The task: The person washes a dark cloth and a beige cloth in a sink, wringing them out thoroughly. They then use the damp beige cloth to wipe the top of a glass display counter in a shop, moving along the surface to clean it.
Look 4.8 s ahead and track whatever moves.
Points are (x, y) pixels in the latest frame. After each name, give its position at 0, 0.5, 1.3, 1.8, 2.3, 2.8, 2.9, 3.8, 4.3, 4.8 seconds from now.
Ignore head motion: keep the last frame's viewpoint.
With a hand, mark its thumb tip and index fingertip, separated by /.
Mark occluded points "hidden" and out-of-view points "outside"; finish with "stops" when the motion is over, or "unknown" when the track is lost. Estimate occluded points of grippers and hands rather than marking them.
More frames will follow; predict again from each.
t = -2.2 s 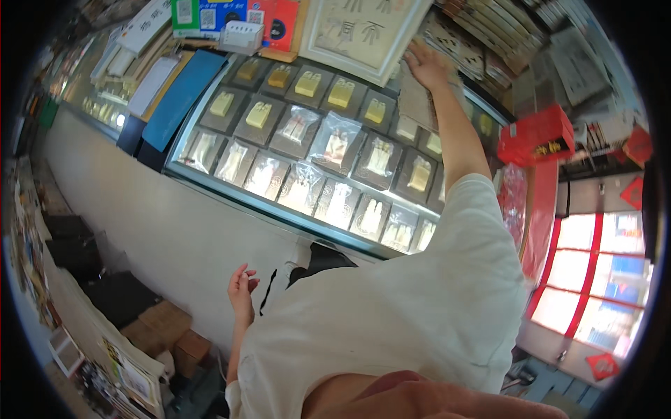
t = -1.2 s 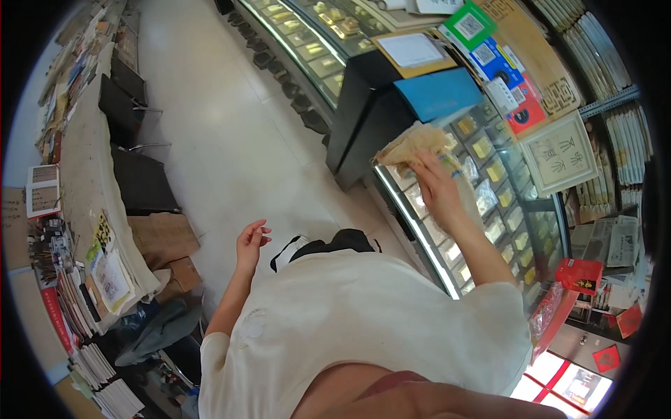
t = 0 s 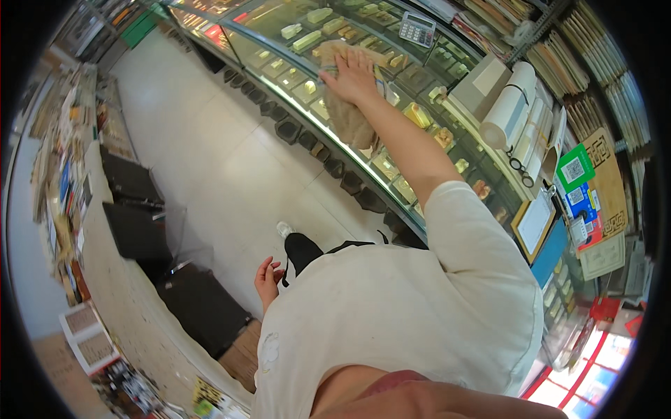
beige cloth: (352, 92) (355, 78) (382, 78) (422, 65) (297, 35) (333, 59) (340, 59) (211, 10) (390, 47) outside
silver calculator: (417, 29) (417, 29) (426, 43) outside outside (435, 59) (433, 54) (417, 38) stops
left hand: (269, 265)/(270, 257) (224, 90)/(232, 86) (424, 30)/(423, 28) outside outside (438, 47)/(440, 45) (436, 44)/(438, 38) (151, 78)/(155, 75) (152, 100)/(155, 101) (164, 67)/(167, 68)
right hand: (325, 73)/(344, 53) (336, 67)/(346, 50) (375, 61)/(397, 54) (434, 43)/(457, 48) (285, 12)/(291, 3) (315, 36)/(325, 26) (329, 42)/(341, 31) (204, 5)/outside (393, 25)/(413, 32) outside

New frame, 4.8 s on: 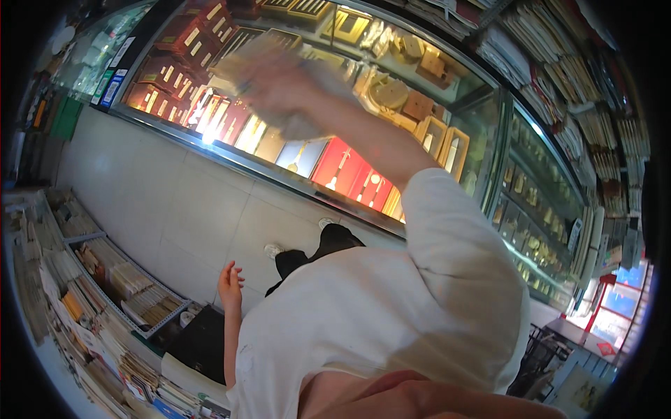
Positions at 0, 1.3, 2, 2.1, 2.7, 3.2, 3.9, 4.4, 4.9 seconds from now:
beige cloth: (283, 86) (434, 163) (193, 43) (300, 34) outside (89, 100) (120, 28) (74, 80) (110, 84)
left hand: (233, 271)/(233, 263) (166, 270)/(168, 266) (129, 195)/(132, 192) (128, 194)/(131, 192) (115, 202)/(119, 201) (93, 201)/(97, 199) (72, 194)/(75, 193) (65, 153)/(67, 152) (69, 140)/(72, 138)
right hand: (260, 92)/(257, 68) (439, 116)/(466, 119) (181, 38)/(188, 25) (291, 22)/(311, 20) outside (88, 103)/(84, 96) (111, 27)/(120, 16) (71, 84)/(72, 78) (111, 64)/(121, 56)

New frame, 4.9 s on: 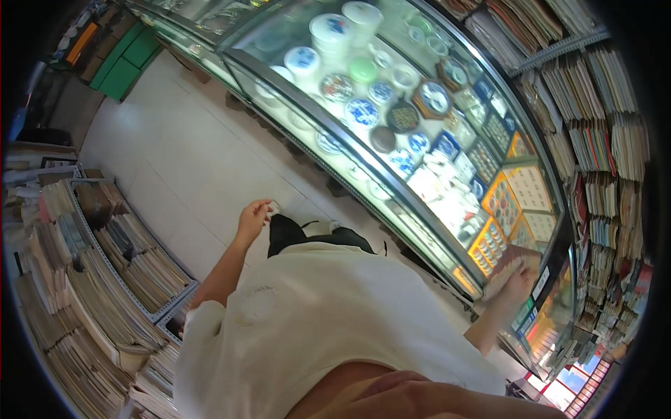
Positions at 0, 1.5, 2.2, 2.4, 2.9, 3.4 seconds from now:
beige cloth: (510, 281) outside outside outside (184, 27) (127, 11)
left hand: (264, 206)/(269, 202) (148, 137)/(153, 136) (155, 129)/(159, 129) (152, 120)/(157, 119) (116, 138)/(121, 137) (90, 151)/(93, 149)
right hand: (523, 258)/(532, 261) outside outside (288, 1)/outside (190, 26)/(179, 20) (130, 7)/(121, 7)

